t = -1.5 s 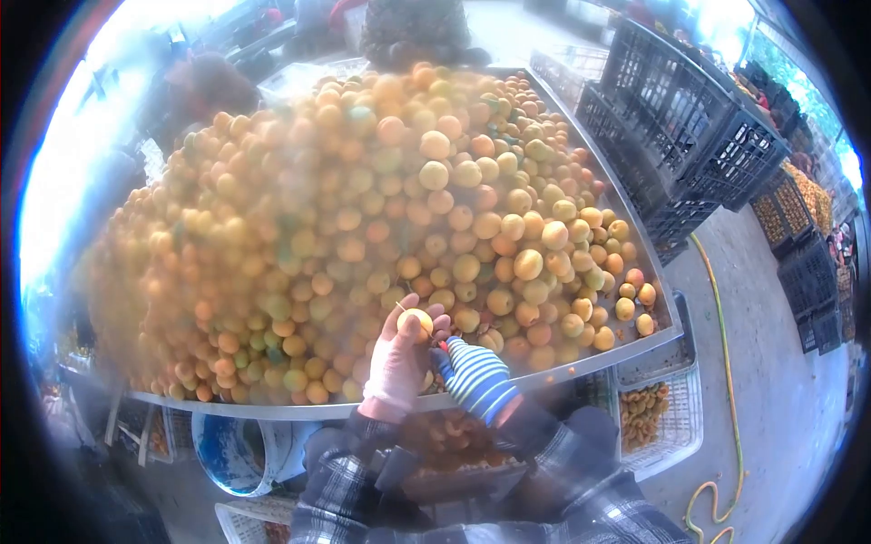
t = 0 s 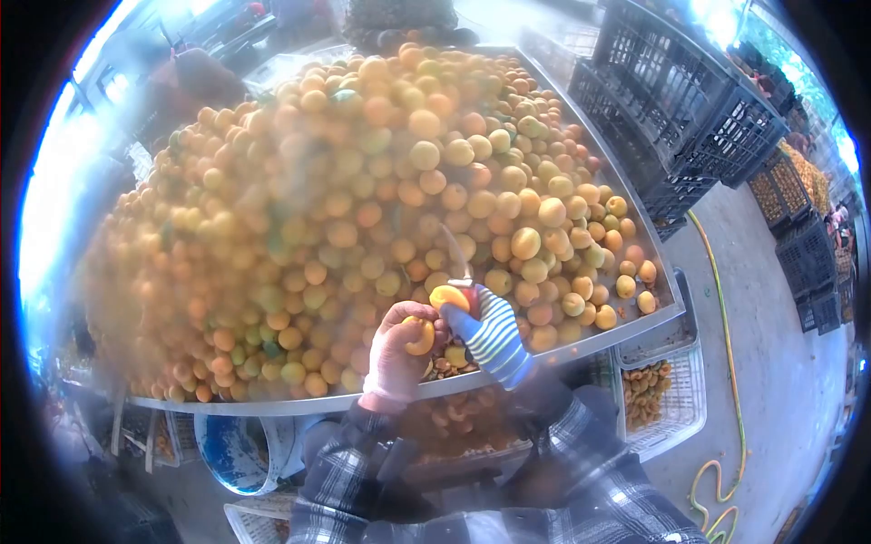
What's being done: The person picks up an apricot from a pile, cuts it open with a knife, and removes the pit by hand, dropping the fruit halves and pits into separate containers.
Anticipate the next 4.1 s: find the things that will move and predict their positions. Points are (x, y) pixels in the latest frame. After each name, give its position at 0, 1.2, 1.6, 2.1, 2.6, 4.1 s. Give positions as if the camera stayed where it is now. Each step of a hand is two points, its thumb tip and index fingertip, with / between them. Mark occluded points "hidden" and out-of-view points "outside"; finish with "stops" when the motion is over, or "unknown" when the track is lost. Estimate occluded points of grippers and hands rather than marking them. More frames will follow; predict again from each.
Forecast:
curved knife with red handle: (461, 276) (530, 261) (519, 275) (511, 261) (514, 264) (426, 352)
yellow-orange apricot: (434, 317) (453, 342) (457, 337) (447, 330) (447, 329) (437, 379)
left hand: (416, 322)/(420, 311) (438, 319)/(446, 308) (438, 315)/(453, 310) (425, 316)/(438, 311) (411, 314)/(436, 306) (402, 337)/(441, 346)
right hand: (447, 301)/(443, 289) (510, 267)/(492, 292) (483, 285)/(478, 293) (491, 261)/(486, 290) (506, 256)/(498, 292) (438, 363)/(438, 346)

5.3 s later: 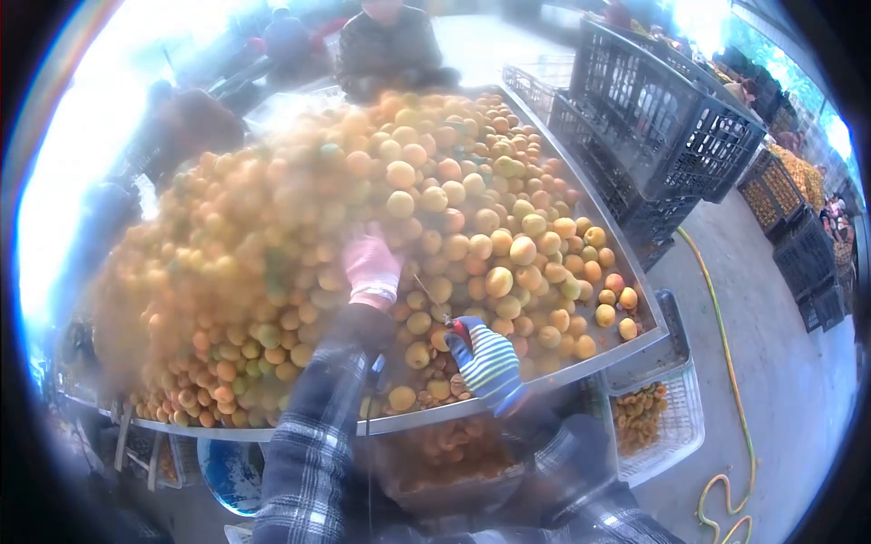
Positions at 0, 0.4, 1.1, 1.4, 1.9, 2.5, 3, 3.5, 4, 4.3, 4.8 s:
curved knife with red handle: (445, 317) (445, 316) (413, 348) (406, 345) (400, 359) (405, 362) (405, 362) (404, 361) (420, 343) (431, 320) (475, 303)
orange apricot: hidden (374, 294) (392, 361) (387, 357) (376, 350) (380, 350) (378, 348) (380, 352) (370, 353) (402, 357) (416, 380)
left hand: (408, 251)/(378, 230) (372, 297)/(376, 281) (388, 362)/(401, 342) (387, 356)/(388, 336) (366, 353)/(374, 325) (386, 354)/(362, 318) (383, 348)/(378, 325) (391, 352)/(379, 330) (371, 354)/(368, 336) (370, 349)/(378, 337) (380, 350)/(421, 359)
right hand: (448, 334)/(459, 325) (450, 332)/(446, 337) (413, 362)/(421, 357) (418, 343)/(419, 378) (402, 369)/(402, 377) (402, 373)/(418, 372) (401, 372)/(421, 369) (404, 373)/(417, 372) (412, 365)/(418, 363) (420, 342)/(425, 337) (454, 308)/(445, 330)

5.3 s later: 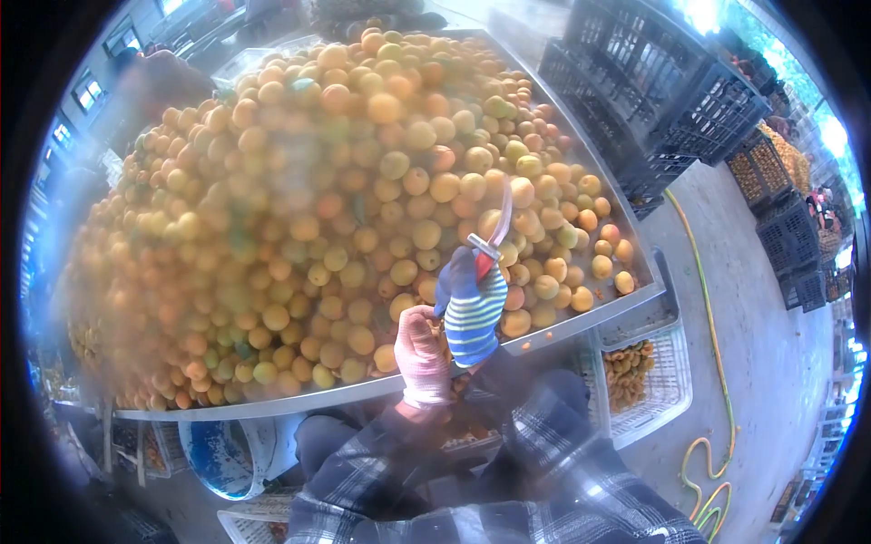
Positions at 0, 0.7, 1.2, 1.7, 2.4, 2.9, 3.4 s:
curved knife with red handle: (489, 245) (489, 243) (476, 244) (403, 291) (427, 255) (431, 257) (429, 268)
orange apricot: (437, 333) (426, 325) (423, 325) (411, 341) hidden hidden hidden
left hand: (415, 318)/(436, 313) (395, 305)/(427, 307) (393, 305)/(423, 306) (375, 308)/(416, 321) (358, 276)/(343, 268) (371, 304)/(370, 293) (318, 280)/(310, 276)
right hand: (461, 245)/(457, 265) (456, 242)/(450, 266) (463, 236)/(459, 271) (400, 308)/(411, 291) (430, 276)/(438, 267) (431, 275)/(442, 269) (426, 282)/(440, 286)

